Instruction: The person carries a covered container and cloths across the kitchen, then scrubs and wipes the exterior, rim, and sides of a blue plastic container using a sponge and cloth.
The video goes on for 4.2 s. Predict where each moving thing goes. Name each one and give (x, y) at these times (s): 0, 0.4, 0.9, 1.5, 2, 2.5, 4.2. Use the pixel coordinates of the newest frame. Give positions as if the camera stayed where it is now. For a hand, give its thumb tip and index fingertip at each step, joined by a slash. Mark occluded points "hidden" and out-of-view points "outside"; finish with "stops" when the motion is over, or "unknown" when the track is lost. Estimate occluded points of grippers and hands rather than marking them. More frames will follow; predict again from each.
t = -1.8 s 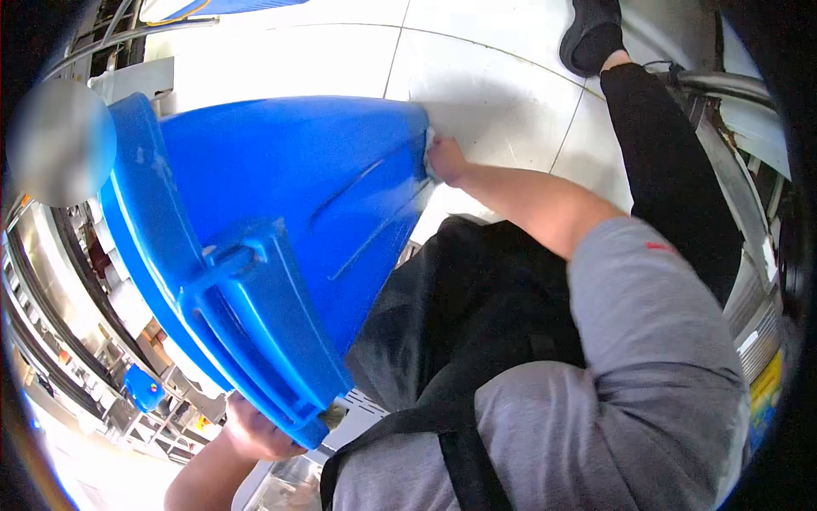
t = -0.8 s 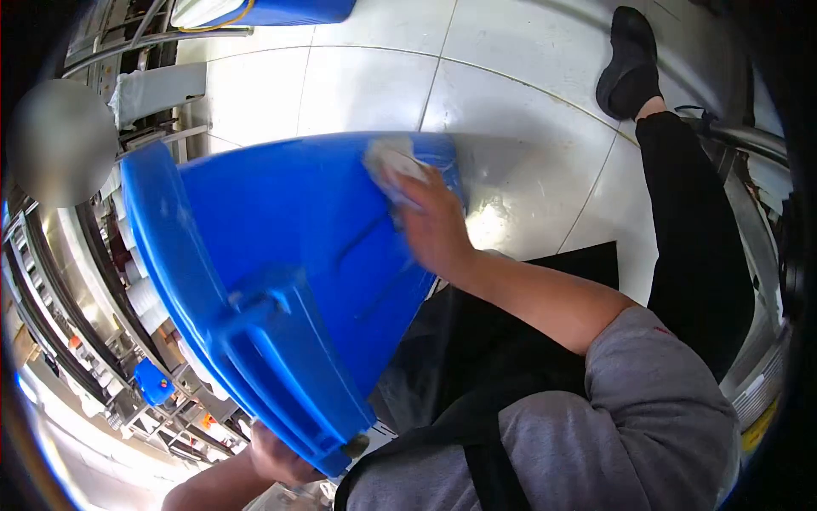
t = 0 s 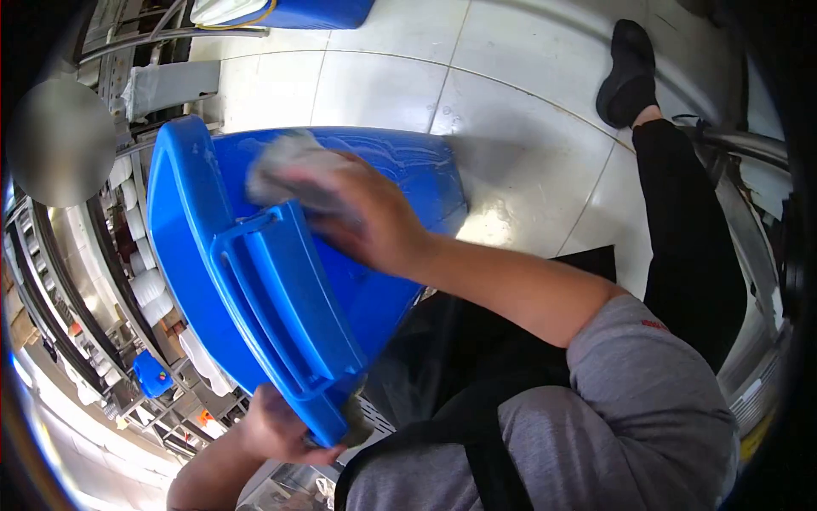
blue plastic bin: (300, 255) (319, 266) (316, 239) (314, 281) (317, 264) (318, 253) (298, 248)
soapy green scouring sponge: (291, 172) (352, 141) (382, 198) (343, 200) (394, 178) (428, 183) (333, 159)
light green cloth: (354, 422) (325, 455) (347, 431) (344, 443) (373, 415) (383, 412) (365, 416)
left hand: (341, 437)/(335, 394) (280, 395)/(202, 243) (268, 359)/(203, 249) (273, 376)/(209, 226) (279, 359)/(210, 233) (283, 355)/(205, 238) (287, 363)/(204, 226)
right hand: (309, 220)/(293, 171) (356, 169)/(345, 123) (368, 233)/(355, 191) (351, 252)/(328, 212) (385, 206)/(392, 166) (425, 200)/(417, 174) (341, 179)/(313, 164)

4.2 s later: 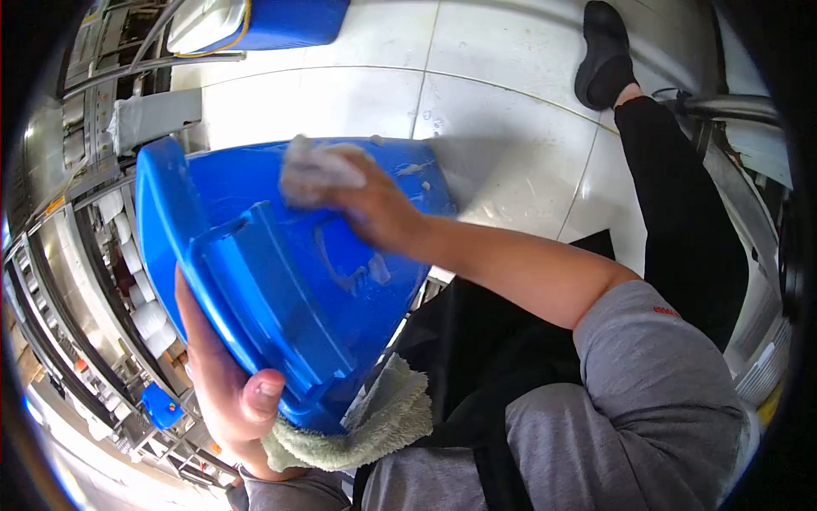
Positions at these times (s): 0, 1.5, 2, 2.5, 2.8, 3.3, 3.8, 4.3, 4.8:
blue plastic bin: (281, 262) (311, 249) (293, 243) (291, 245) (294, 247) (298, 272) (277, 297) (240, 321) (227, 295)
soapy green scouring sponge: (313, 172) (438, 160) (411, 139) (419, 157) (440, 161) (339, 241) (357, 295) (301, 229) (331, 247)
light green cloth: (364, 428) (392, 414) (389, 396) (380, 400) (381, 399) (371, 423) (335, 441) (321, 451) (312, 440)
left hand: (272, 377)/(190, 249) (246, 364)/(183, 274) (255, 380)/(186, 304) (269, 375)/(176, 287) (263, 375)/(193, 290) (250, 369)/(196, 246) (182, 305)/(194, 236) (193, 317)/(198, 245) (188, 291)/(186, 229)
right hand: (323, 192)/(293, 179) (432, 167)/(432, 163) (418, 141)/(412, 137) (419, 169)/(407, 163) (434, 165)/(432, 161) (365, 247)/(346, 232) (353, 316)/(329, 281) (283, 313)/(241, 259) (310, 304)/(271, 260)

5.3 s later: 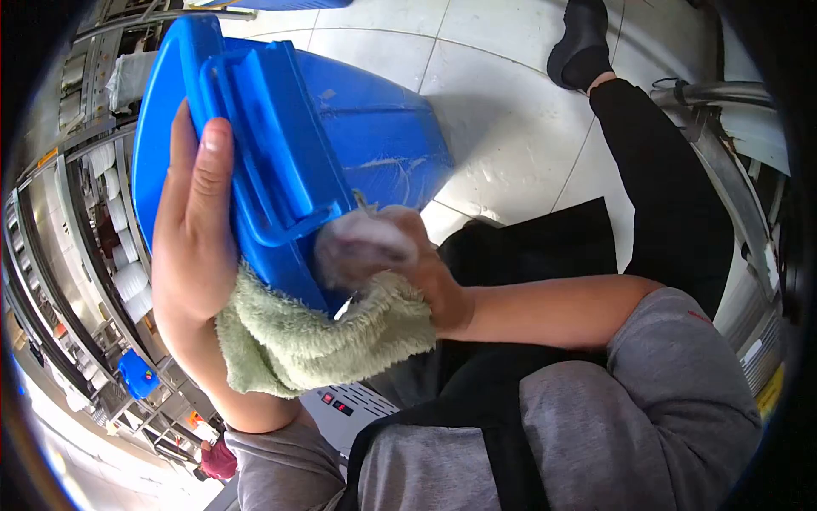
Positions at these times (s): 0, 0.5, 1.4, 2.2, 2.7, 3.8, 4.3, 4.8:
blue plastic bin: (281, 147) (310, 146) (295, 162) (288, 137) (285, 135) (300, 126) (300, 132) (268, 123)
soapy green scouring sponge: (357, 245) (391, 199) (452, 152) (446, 140) (415, 97) (402, 146) (447, 183) (411, 251)
light green cloth: (319, 339) (334, 328) (364, 339) (372, 287) (367, 270) (370, 263) (363, 273) (319, 292)
left hand: (204, 114)/(234, 85) (201, 125)/(238, 99) (128, 183)/(151, 179) (133, 205)/(173, 153) (157, 189)/(173, 155) (185, 117)/(185, 102) (188, 132)/(190, 116) (212, 122)/(214, 95)
right hand: (361, 279)/(341, 256) (385, 247)/(376, 208) (453, 157)/(449, 152) (441, 130)/(445, 131) (413, 91)/(408, 89) (415, 154)/(402, 133) (449, 168)/(446, 169) (406, 223)/(399, 229)

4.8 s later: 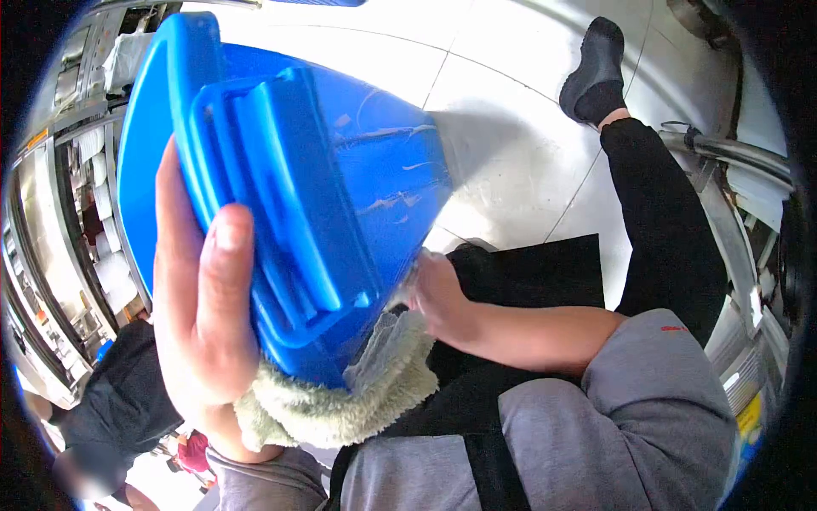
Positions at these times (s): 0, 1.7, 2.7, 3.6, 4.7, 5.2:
blue plastic bin: (281, 185) (261, 211) (261, 196) (277, 180) (271, 217) (273, 202)
soapy green scouring sponge: (408, 284) (280, 39) (340, 153) (376, 302) (427, 114) (285, 58)
light green cloth: (351, 396) (383, 388) (367, 402) (362, 414) (395, 328) (349, 420)
left hand: (210, 198)/(209, 131) (226, 189)/(189, 134) (174, 230)/(207, 138) (131, 287)/(208, 134) (213, 266)/(190, 160) (237, 282)/(175, 128)
right hand: (406, 255)/(397, 260) (276, 89)/(256, 53) (319, 231)/(277, 176) (385, 343)/(362, 327) (422, 106)/(424, 111) (318, 108)/(278, 71)

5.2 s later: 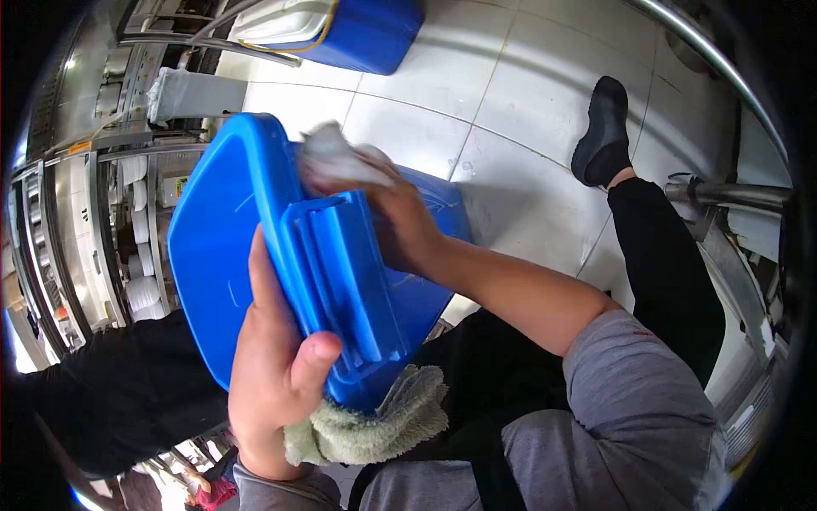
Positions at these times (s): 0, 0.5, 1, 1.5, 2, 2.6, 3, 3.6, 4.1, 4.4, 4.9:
blue plastic bin: (313, 262) (295, 235) (297, 221) (297, 221) (297, 221) (297, 221) (308, 228) (304, 266) (314, 251) (299, 232) (311, 226)
soapy green scouring sponge: (334, 160) (448, 311) (594, 407) outside hidden hidden hidden hidden hidden hidden hidden
light green cloth: (377, 424) (343, 440) outside outside outside (494, 439) (403, 339) (474, 259) (448, 328) (472, 332) (429, 319)
left hand: (333, 341)/(256, 218) (330, 315)/(247, 222) outside/(255, 509) outside outside outside (358, 450)/(340, 398) (361, 447)/(355, 418) (362, 451)/(339, 410) (194, 251)/(220, 197) (203, 170)/(264, 107)
right hand: (360, 202)/(330, 173) (450, 320)/(428, 299) (634, 397)/(602, 379) unknown

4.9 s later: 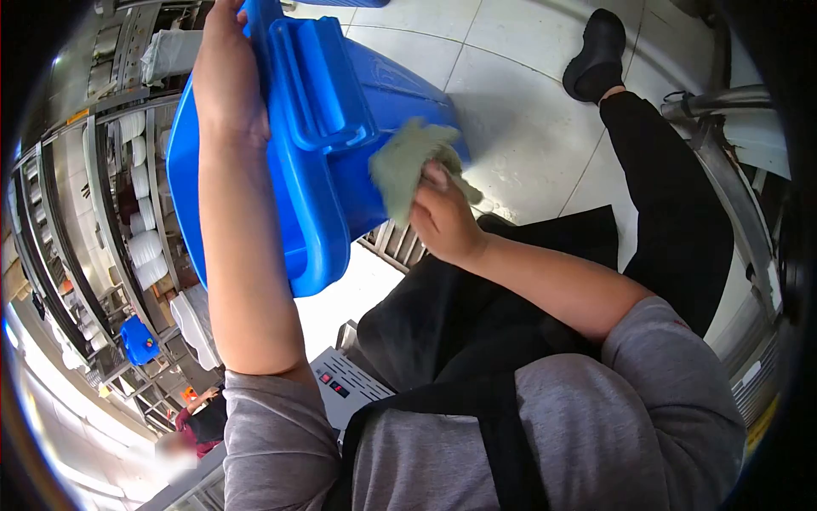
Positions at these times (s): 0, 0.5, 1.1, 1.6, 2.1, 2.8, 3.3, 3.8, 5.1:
blue plastic bin: (306, 134) (304, 141) (306, 139) (306, 141) (305, 142) (304, 144) (308, 148) (297, 184) (296, 183)
light green cloth: (415, 166) (393, 154) (393, 155) (395, 153) (435, 157) (408, 167) (443, 123) (445, 95) (469, 121)
left hand: outside outside outside outside outside outside outside (229, 3)/outside outside
right hand: (401, 199)/(393, 188) (389, 175)/(374, 159) (396, 185)/(384, 180) (398, 189)/(385, 185) (433, 188)/(420, 172) (392, 215)/(378, 194) (413, 129)/(419, 112) (435, 79)/(434, 78) (450, 101)/(441, 111)

